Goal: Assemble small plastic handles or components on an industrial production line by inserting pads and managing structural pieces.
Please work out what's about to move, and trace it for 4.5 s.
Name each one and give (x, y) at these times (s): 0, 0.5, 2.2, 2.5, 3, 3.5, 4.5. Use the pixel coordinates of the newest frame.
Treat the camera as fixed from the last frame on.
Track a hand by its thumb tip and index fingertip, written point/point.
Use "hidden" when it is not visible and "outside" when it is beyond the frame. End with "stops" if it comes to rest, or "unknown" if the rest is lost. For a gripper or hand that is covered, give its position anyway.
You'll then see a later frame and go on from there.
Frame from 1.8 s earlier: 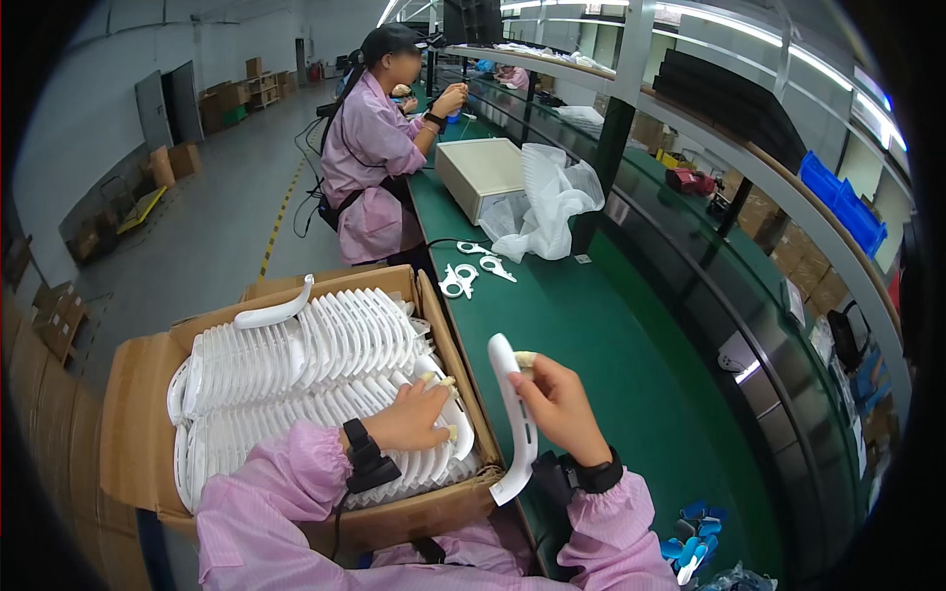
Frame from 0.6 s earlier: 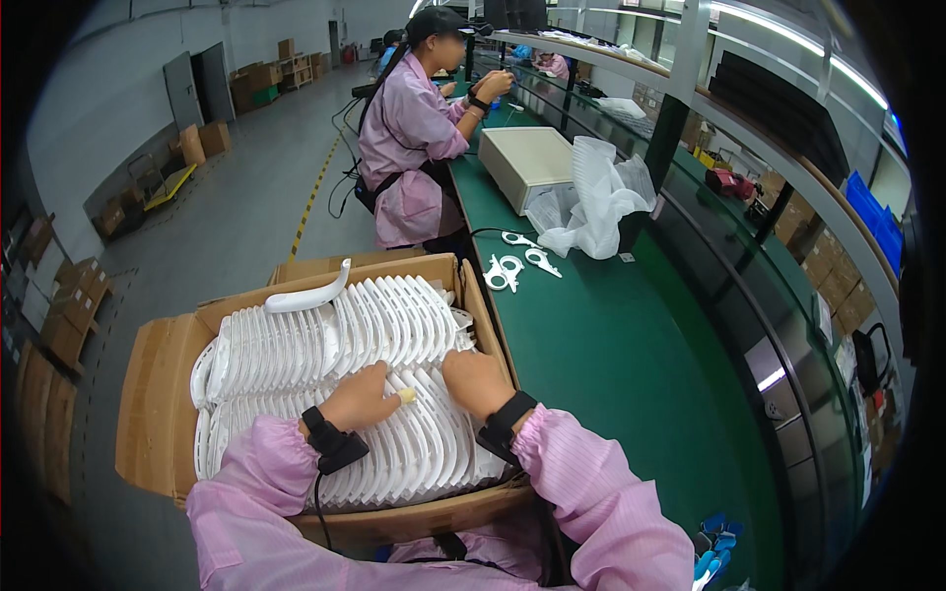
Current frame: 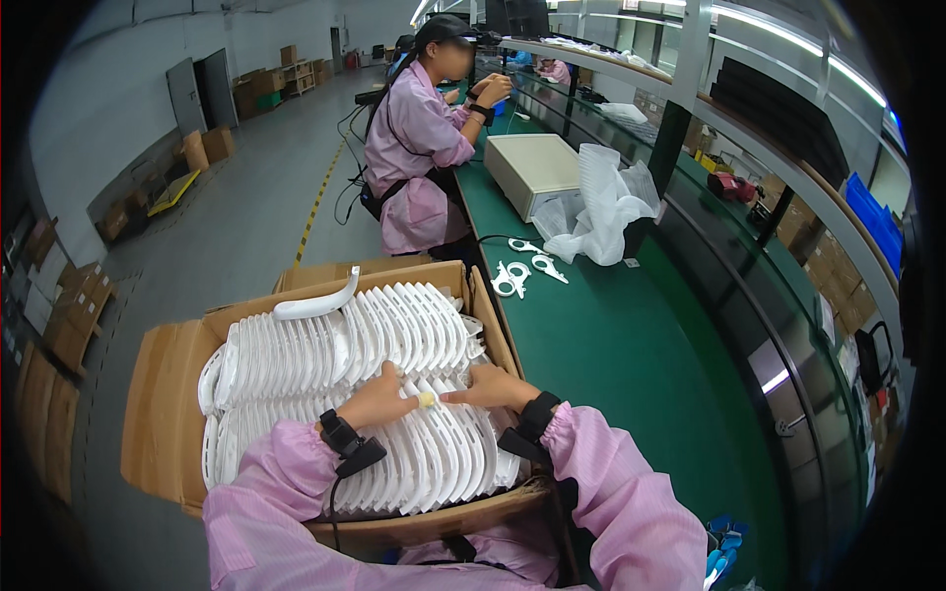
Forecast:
first stack of white curved handles: (448, 443) (452, 441) (639, 478) (643, 477) (643, 473) (647, 471) (627, 397)
single white curved handle: hidden hidden (556, 495) (548, 488) (529, 496) (604, 503) (658, 450)
left hand: (426, 402)/(390, 381) (419, 403)/(407, 384) (616, 421)/(617, 386) (642, 465)/(665, 452) (664, 427)/(679, 427) (665, 423)/(685, 417) (611, 385)/(607, 370)
right hand: (442, 401)/(475, 388) (453, 406)/(478, 363) (654, 428)/(665, 401) (534, 562)/(531, 548) (555, 519)/(561, 513) (599, 545)/(595, 520) (642, 456)/(645, 454)

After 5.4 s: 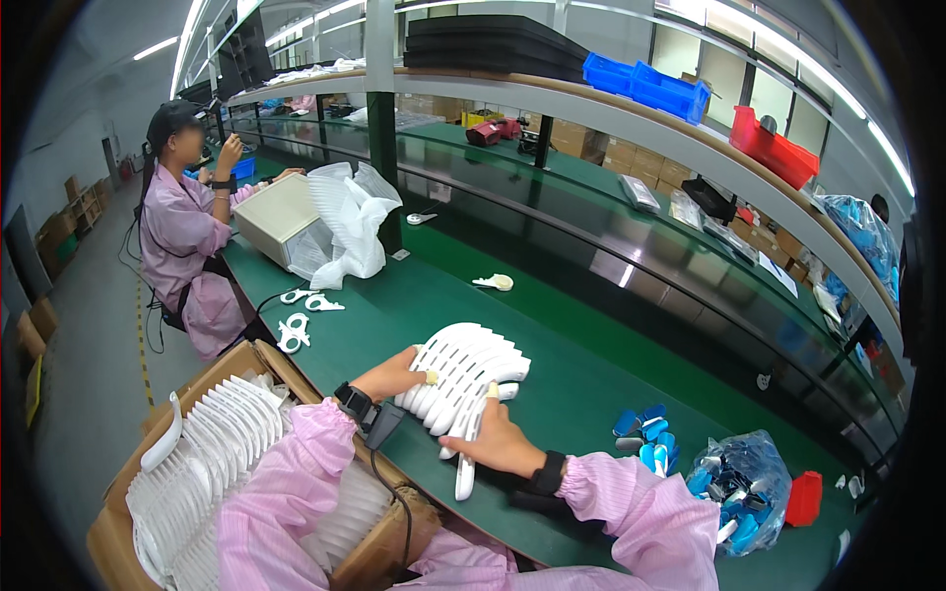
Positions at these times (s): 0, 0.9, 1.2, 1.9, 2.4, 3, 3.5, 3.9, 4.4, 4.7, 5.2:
single white curved handle: (471, 440) (496, 424) (506, 417) stops
second stack of white curved handles: hidden (258, 550) (263, 554) (272, 560) (268, 555) (230, 536) (309, 484) (354, 445) (610, 435) (608, 424) (588, 439)
left hand: (432, 377)/(431, 356) (198, 554)/(193, 553) (211, 553)/(203, 552) (228, 543)/(209, 547) (225, 540)/(208, 535) (206, 520)/(177, 488) (303, 471)/(297, 437) (343, 393)/(336, 346) (662, 379)/(655, 376) (662, 387)/(664, 385) (639, 416)/(644, 415)
right hand: (447, 443)/(498, 387) (287, 497)/(310, 485) (248, 513)/(270, 494) (258, 526)/(273, 501) (259, 511)/(263, 493) (240, 506)/(237, 461) (306, 468)/(314, 433) (363, 426)/(374, 363) (637, 423)/(648, 398) (642, 416)/(648, 407) (627, 434)/(622, 419)

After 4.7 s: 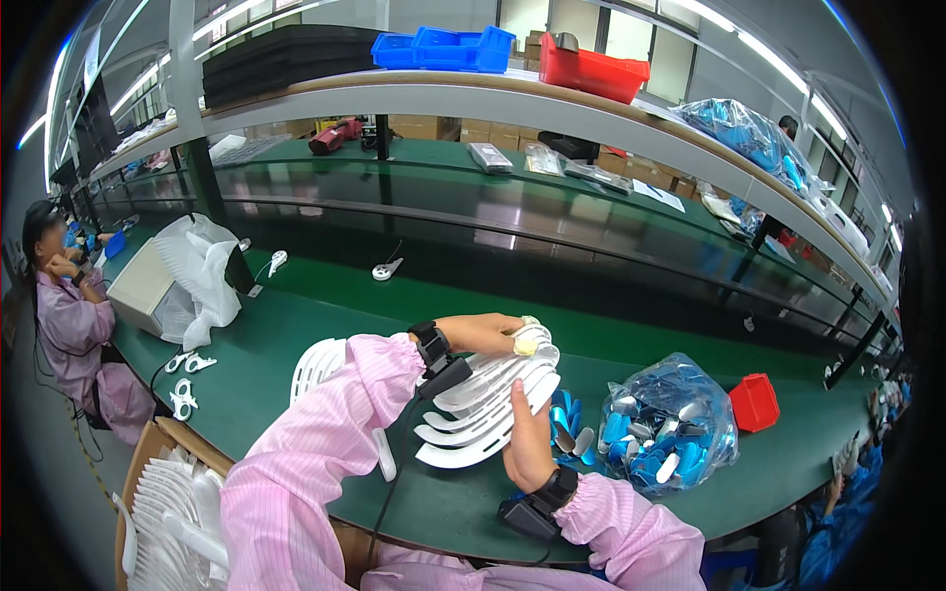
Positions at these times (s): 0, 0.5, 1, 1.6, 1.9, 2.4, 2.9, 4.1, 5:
second stack of white curved handles: (488, 402) (473, 421) (442, 452) (440, 454) (447, 451) (451, 432) (372, 394) (351, 415) (351, 415)
left hand: (531, 350)/(538, 345) (517, 385)/(528, 381) (469, 447)/(503, 445) (380, 473)/(377, 483) (407, 530)/(408, 514) (431, 428)/(425, 397) (416, 432)/(421, 399) (545, 491)/(546, 456) (544, 514)/(547, 493)
right hand: (517, 386)/(528, 372) (508, 408)/(501, 393) (468, 468)/(438, 466) (473, 465)/(477, 436) (450, 431)/(471, 376) (443, 466)/(458, 406) (430, 454)/(430, 414) (552, 474)/(566, 473) (551, 490)/(550, 487)

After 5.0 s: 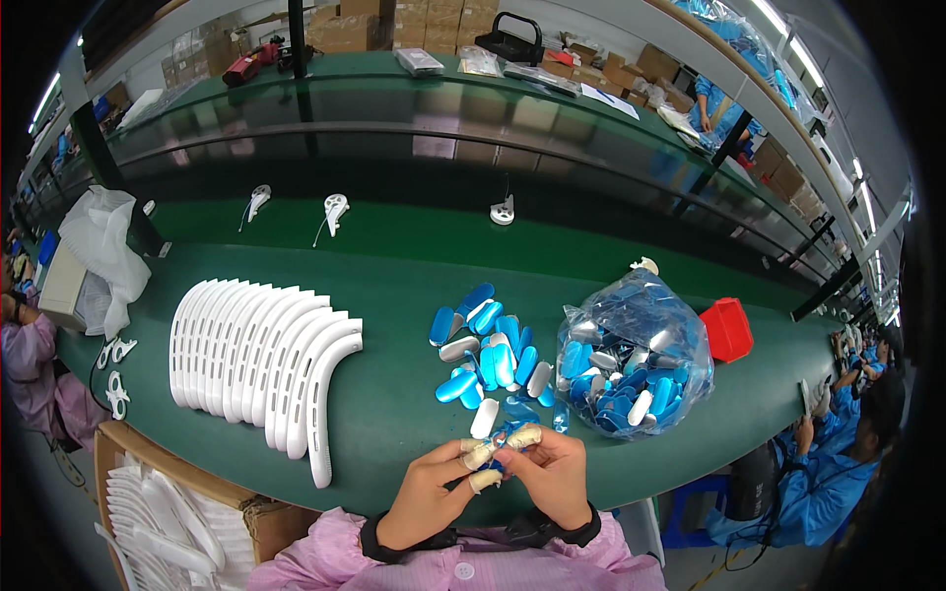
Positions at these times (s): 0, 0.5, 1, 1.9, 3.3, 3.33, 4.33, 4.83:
white slotted handle shell: (319, 396) (319, 396) (319, 396) (310, 392) (437, 435) (437, 435) (423, 435) (420, 449)
oval metallic pad: (495, 448) (457, 431) (476, 427) (507, 401) (441, 443) (440, 444) hidden hidden
left hand: (494, 479)/(494, 452) (452, 442)/(457, 423) (458, 458)/(463, 439) (340, 469)/(307, 422) (437, 477)/(432, 424) (436, 476)/(431, 423) (424, 486)/(405, 425) (423, 493)/(394, 444)
right hand: (498, 451)/(497, 447) (515, 451)/(529, 447) (490, 451)/(497, 413) (521, 392)/(506, 379) (448, 448)/(441, 417) (447, 449)/(439, 418) (433, 461)/(442, 409) (429, 476)/(451, 423)

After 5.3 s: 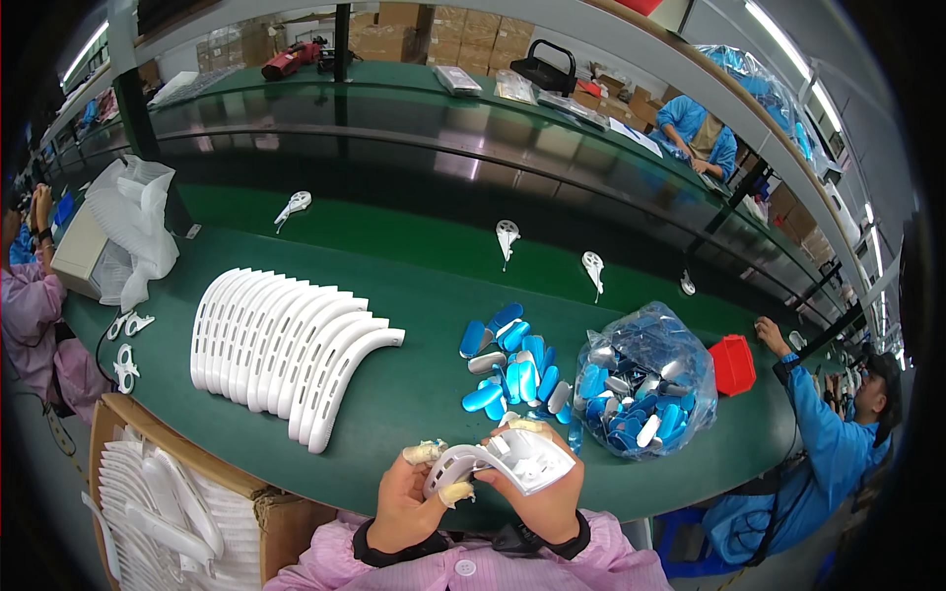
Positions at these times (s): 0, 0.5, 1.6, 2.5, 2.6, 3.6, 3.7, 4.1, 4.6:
white slotted handle shell: (473, 460) (463, 437) (464, 436) (475, 302) (502, 265) (545, 242) stops
oval metallic pad: hidden (476, 471) hidden (484, 304) (507, 265) (548, 241) stops
left hand: (462, 489)/(442, 452) (458, 477)/(434, 432) (458, 480)/(435, 433) (383, 435)/(368, 390) (378, 433)/(368, 395) (490, 471)/(479, 430) (488, 477)/(482, 436) (491, 491)/(493, 440) (494, 494)/(500, 457)
right hand: (473, 475)/(503, 429) (476, 479)/(479, 458) (477, 465)/(506, 418) (515, 348)/(509, 335) (538, 310)/(538, 302) (490, 471)/(502, 449) (487, 468)/(501, 454) (496, 472)/(507, 463) (501, 481)/(512, 469)

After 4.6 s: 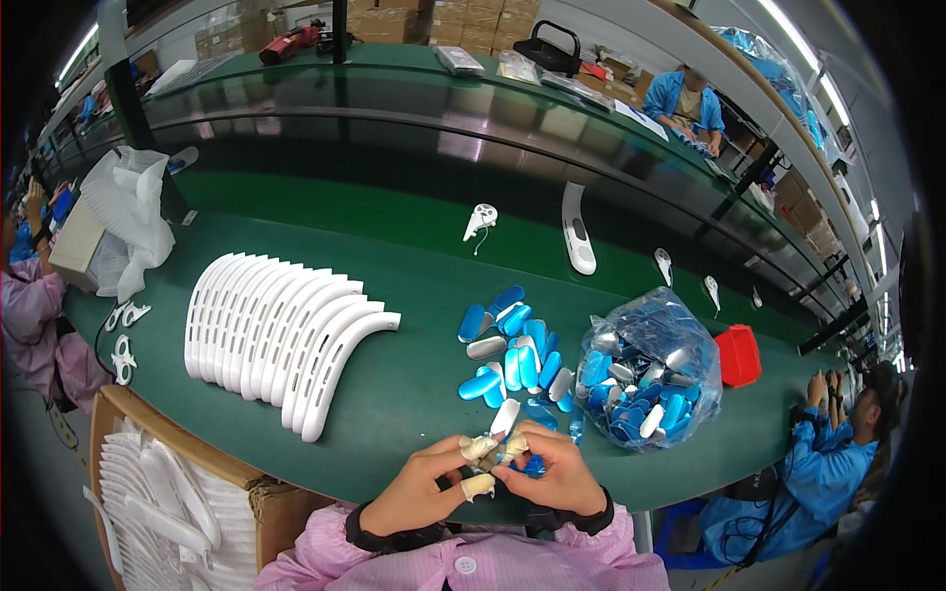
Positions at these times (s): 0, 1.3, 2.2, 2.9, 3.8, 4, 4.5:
white slotted handle shell: (328, 365) (328, 365) (382, 368) (466, 403) (477, 410) (439, 381) (573, 229)
white slotted handle shell: hidden hidden (316, 360) (316, 360) (316, 360) (316, 360) (352, 365)
oval metallic pad: (492, 457) (486, 494) (516, 408) (468, 425) (477, 433) (446, 390) (573, 228)
left hand: (487, 486)/(494, 448) (451, 484)/(452, 484) (375, 430)/(373, 386) (468, 458)/(451, 396) (469, 458)/(454, 406) (435, 429)/(423, 383) (345, 413)/(338, 381)
right hand: (494, 473)/(506, 461) (479, 464)/(459, 469) (530, 408)/(527, 373) (474, 431)/(472, 402) (480, 424)/(487, 389) (461, 450)/(452, 420) (494, 387)/(490, 366)

